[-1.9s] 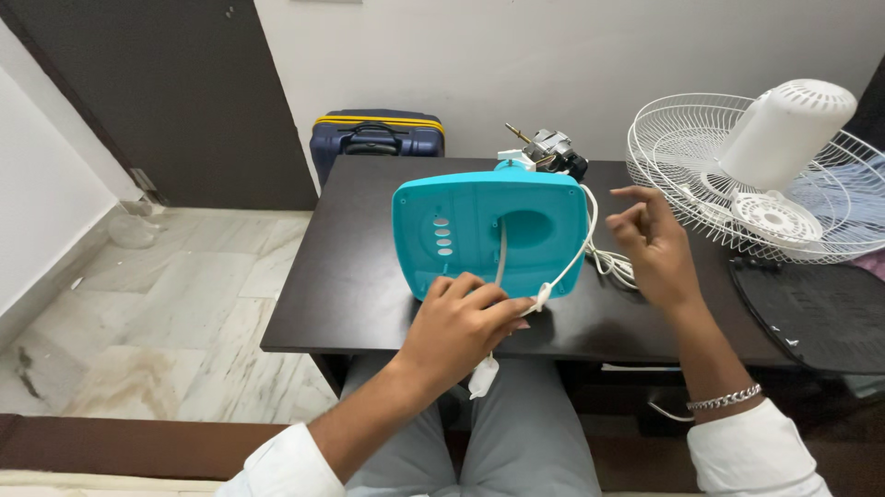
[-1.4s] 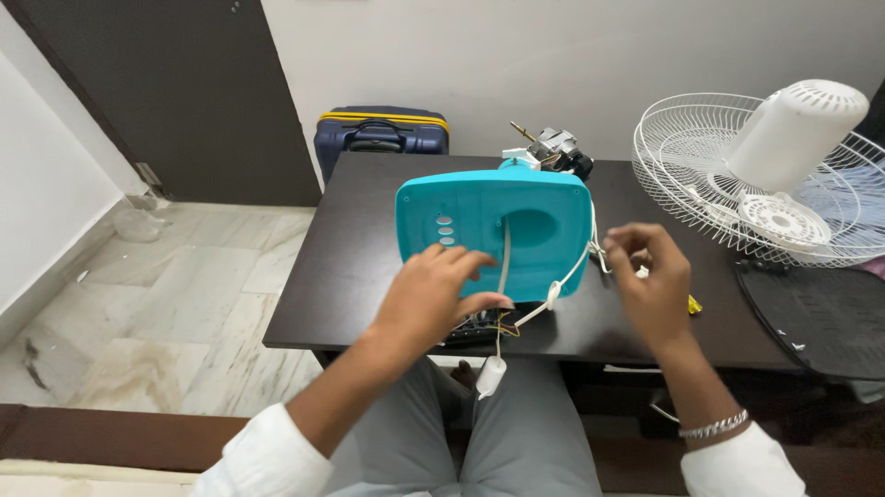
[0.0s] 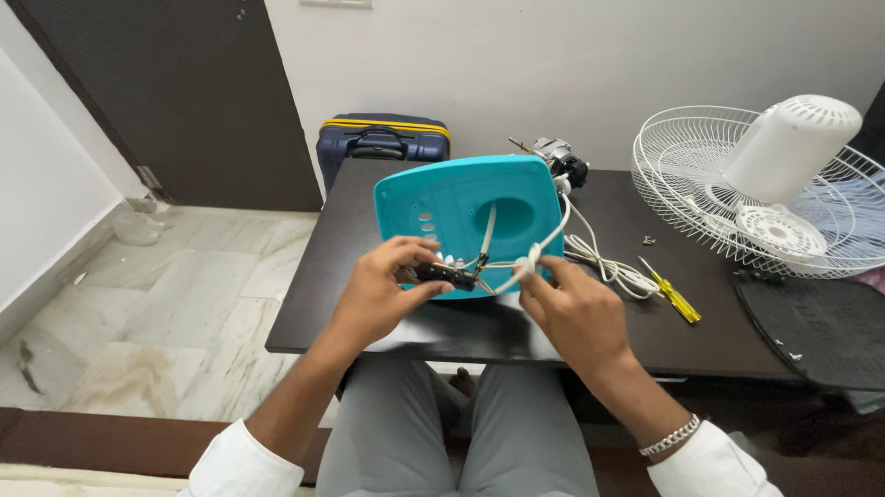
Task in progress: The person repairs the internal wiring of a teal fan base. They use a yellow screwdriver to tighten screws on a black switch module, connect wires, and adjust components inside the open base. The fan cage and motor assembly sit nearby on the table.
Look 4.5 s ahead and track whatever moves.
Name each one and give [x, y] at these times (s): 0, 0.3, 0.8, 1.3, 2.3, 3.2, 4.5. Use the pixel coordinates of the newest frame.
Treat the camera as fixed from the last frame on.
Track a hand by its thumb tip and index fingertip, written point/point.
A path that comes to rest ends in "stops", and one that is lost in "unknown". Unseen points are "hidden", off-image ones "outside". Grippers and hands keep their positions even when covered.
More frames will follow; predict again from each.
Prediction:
teal fan base: [470, 224] [472, 227] [487, 234] [494, 232] [509, 252] stops
black switch module: [444, 275] [440, 274] [436, 270] [450, 258] [460, 272] [459, 265] [456, 262]
white cylindrical capacitor: [524, 268] [514, 265] [516, 292] stops
white power cord: [568, 237] [570, 241] [588, 246] [610, 268] stops
left hand: [449, 288]/[437, 264] [441, 292]/[435, 267] [435, 286]/[429, 264] [447, 267]/[453, 251] [435, 259]/[425, 214] [453, 262]/[423, 215] [454, 258]/[419, 206]
right hand: [527, 290]/[520, 264] [517, 287]/[513, 268] [535, 295]/[550, 292] [455, 287]/[469, 247] [459, 283]/[473, 266] [465, 270]/[478, 255] [481, 283]/[497, 264]

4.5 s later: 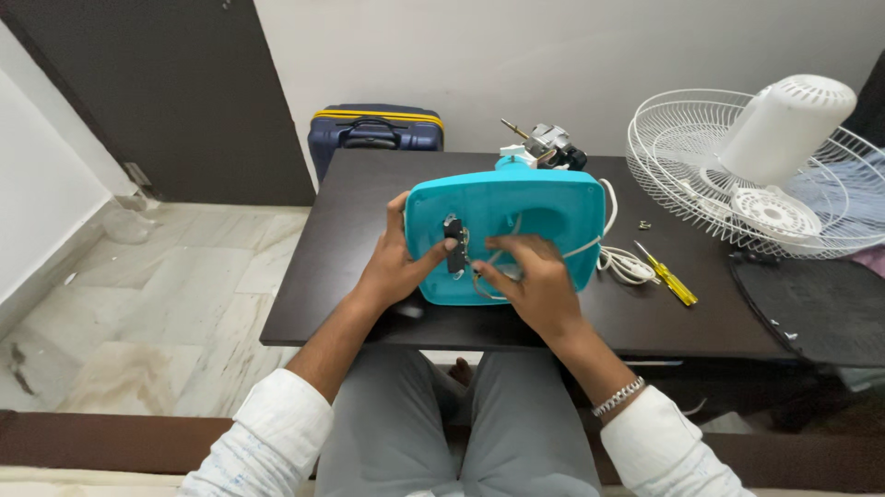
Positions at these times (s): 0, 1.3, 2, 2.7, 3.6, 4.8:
teal fan base: [505, 236] [490, 235] [479, 230] [481, 233] [501, 236] [492, 235]
small metal screw: hidden hidden [784, 320] [565, 270] [446, 245] [470, 246]
right hand: [479, 267]/[494, 248] [784, 334]/[787, 321] [789, 322]/[798, 312] [567, 283]/[573, 273] [455, 259]/[459, 248] [475, 260]/[474, 247]

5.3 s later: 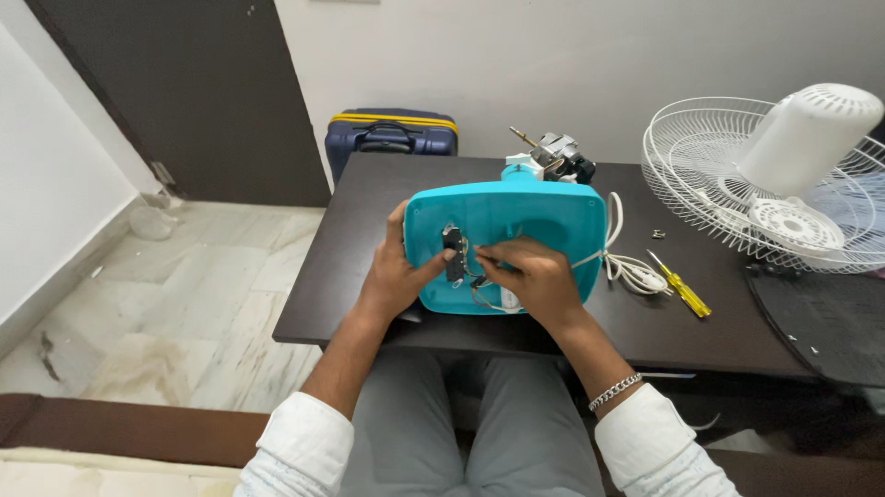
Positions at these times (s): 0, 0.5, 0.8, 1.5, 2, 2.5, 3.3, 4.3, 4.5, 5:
small metal screw: [476, 248] [466, 250] [457, 254] [466, 243] [459, 235] stops
left hand: [453, 253]/[418, 199] [453, 254]/[417, 203] [453, 256]/[417, 202] [456, 256]/[418, 205] [455, 257]/[410, 200] [460, 261]/[446, 229] stops
right hand: [480, 263]/[481, 249] [471, 266]/[472, 253] [458, 269]/[461, 256] [465, 257]/[471, 247] [463, 246]/[467, 239] [467, 240]/[475, 236] [464, 241]/[471, 238] [454, 247]/[462, 240] [452, 249]/[458, 240] [455, 247]/[465, 237]

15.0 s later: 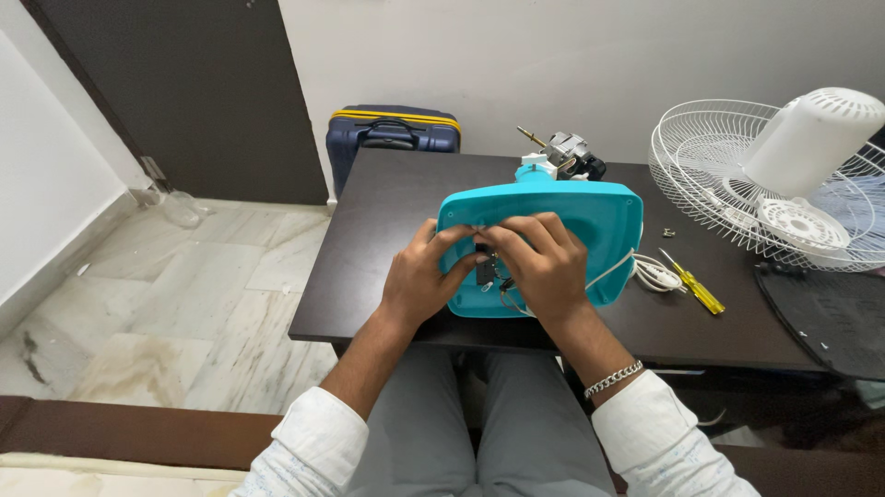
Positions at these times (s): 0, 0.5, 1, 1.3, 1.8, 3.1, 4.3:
yellow screwdriver: [697, 286] [697, 286] [697, 286] [697, 286] [697, 286] [697, 286] [714, 280]
right hand: [482, 239]/[488, 228] [484, 243]/[495, 233] [483, 241]/[491, 230] [482, 239]/[493, 226] [479, 240]/[491, 231] [490, 255]/[505, 238] [723, 289]/[730, 262]

